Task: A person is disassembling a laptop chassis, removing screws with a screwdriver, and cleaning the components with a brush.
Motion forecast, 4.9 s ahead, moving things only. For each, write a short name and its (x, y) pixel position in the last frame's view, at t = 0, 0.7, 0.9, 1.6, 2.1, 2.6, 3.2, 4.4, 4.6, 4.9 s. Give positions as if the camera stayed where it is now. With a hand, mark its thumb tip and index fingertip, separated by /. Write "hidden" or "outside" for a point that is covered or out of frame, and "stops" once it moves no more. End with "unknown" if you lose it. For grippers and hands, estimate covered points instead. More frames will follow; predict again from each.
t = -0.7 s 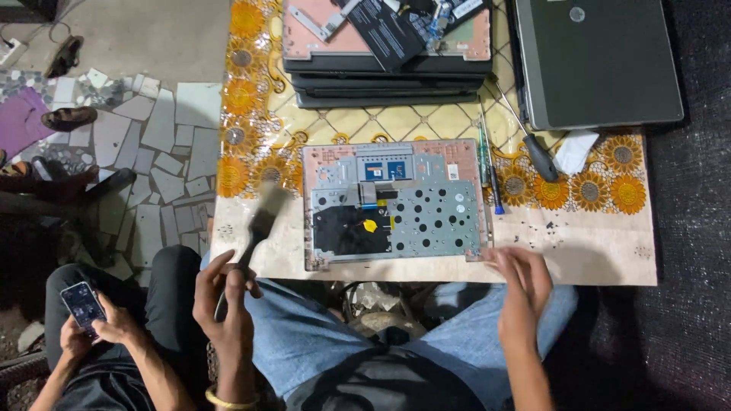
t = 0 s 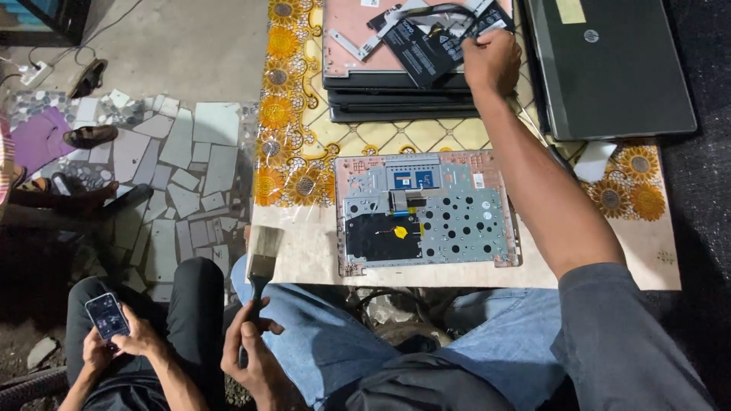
black-handled paintbrush: (258, 283) (499, 246) (493, 303) (464, 336) (518, 366) (492, 382) (490, 358) (468, 346) (459, 352) (464, 357)
small circuit board with black ribbon cable: (455, 23) (577, 208) (571, 211) (563, 209) (534, 211) (551, 242) (564, 299) (544, 294) (523, 303) (535, 326)
left hand: (248, 320)/(253, 301) (480, 304)/(481, 274) (473, 351)/(480, 331) (433, 378)/(437, 352) outside/(492, 405) outside/(460, 407) (537, 326)/(533, 313) (518, 319)/(514, 314) (513, 332)/(514, 312) (522, 340)/(525, 309)
right hand: (472, 44)/(474, 47) (508, 208)/(508, 193) (514, 218)/(519, 199) (551, 230)/(539, 214) (527, 223)/(506, 208) (543, 244)/(528, 220) (532, 308)/(533, 290) (520, 310)/(526, 295) (528, 317)/(520, 301) (528, 320)/(512, 307)

